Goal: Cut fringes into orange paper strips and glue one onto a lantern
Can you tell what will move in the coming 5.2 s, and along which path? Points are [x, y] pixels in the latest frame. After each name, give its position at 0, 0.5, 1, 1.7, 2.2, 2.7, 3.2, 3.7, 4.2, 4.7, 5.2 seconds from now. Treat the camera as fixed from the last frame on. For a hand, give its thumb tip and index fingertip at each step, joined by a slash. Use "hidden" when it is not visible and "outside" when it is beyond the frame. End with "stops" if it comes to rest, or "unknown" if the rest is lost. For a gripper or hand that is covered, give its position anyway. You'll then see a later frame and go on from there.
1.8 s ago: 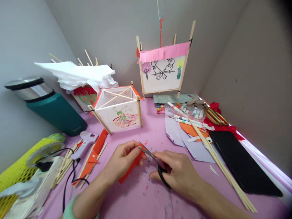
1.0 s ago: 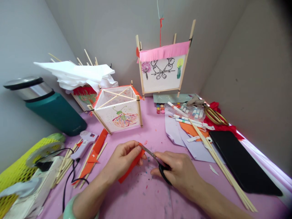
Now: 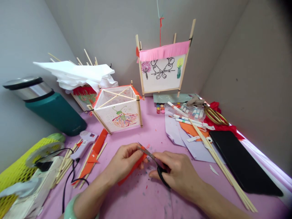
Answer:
left hand: [148, 151]/[148, 158] [148, 151]/[147, 159] [147, 149]/[146, 154] [145, 148]/[144, 153] [146, 148]/[144, 153] [144, 147]/[143, 154] [148, 150]/[147, 157] [149, 151]/[148, 159] [149, 152]/[150, 159] [149, 153]/[150, 160] [149, 152]/[149, 158]

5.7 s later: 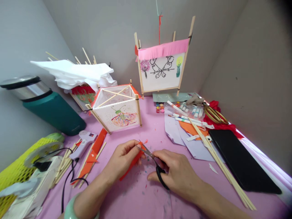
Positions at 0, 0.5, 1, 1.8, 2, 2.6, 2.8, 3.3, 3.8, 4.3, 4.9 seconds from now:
left hand: [143, 146]/[143, 152] [144, 147]/[144, 153] [144, 147]/[144, 154] [147, 150]/[147, 158] [147, 150]/[147, 158] [147, 150]/[146, 159] [147, 150]/[146, 158] [145, 147]/[144, 152] [144, 147]/[144, 152] [145, 147]/[144, 154] [146, 149]/[147, 156]

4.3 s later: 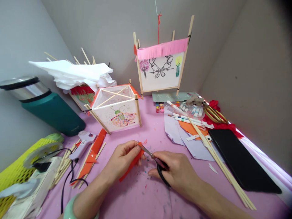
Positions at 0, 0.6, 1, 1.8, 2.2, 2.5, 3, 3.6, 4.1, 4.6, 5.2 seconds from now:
left hand: [144, 147]/[143, 154] [145, 150]/[146, 156] [147, 151]/[146, 158] [147, 150]/[146, 159] [144, 147]/[144, 153] [144, 146]/[143, 152] [144, 146]/[143, 153] [143, 147]/[143, 155] [147, 150]/[147, 158] stops

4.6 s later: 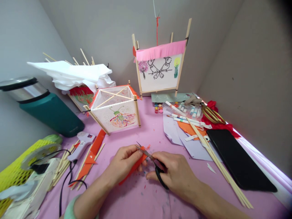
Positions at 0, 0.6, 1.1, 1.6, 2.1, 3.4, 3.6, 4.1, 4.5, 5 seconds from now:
left hand: [147, 152]/[147, 159] [146, 152]/[146, 159] [142, 147]/[143, 154] [142, 147]/[143, 155] [142, 147]/[143, 154] [144, 150]/[145, 158] [145, 152]/[145, 159] [144, 151]/[144, 159] [145, 151]/[144, 158] [142, 147]/[142, 153]

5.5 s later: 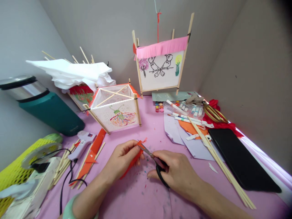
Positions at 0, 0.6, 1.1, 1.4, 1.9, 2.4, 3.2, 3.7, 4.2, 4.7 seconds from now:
left hand: [144, 146]/[144, 153] [143, 147]/[143, 153] [143, 146]/[142, 155] [143, 147]/[143, 156] [146, 151]/[146, 160] [146, 150]/[146, 161] [143, 146]/[143, 153] [143, 145]/[143, 154] [145, 148]/[145, 157] [146, 150]/[145, 160]

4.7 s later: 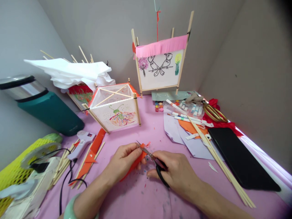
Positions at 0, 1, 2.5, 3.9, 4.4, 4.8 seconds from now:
left hand: [146, 150]/[145, 159] [142, 145]/[142, 153] [143, 146]/[143, 155] [145, 149]/[145, 158] [143, 146]/[143, 153] [142, 145]/[142, 153]

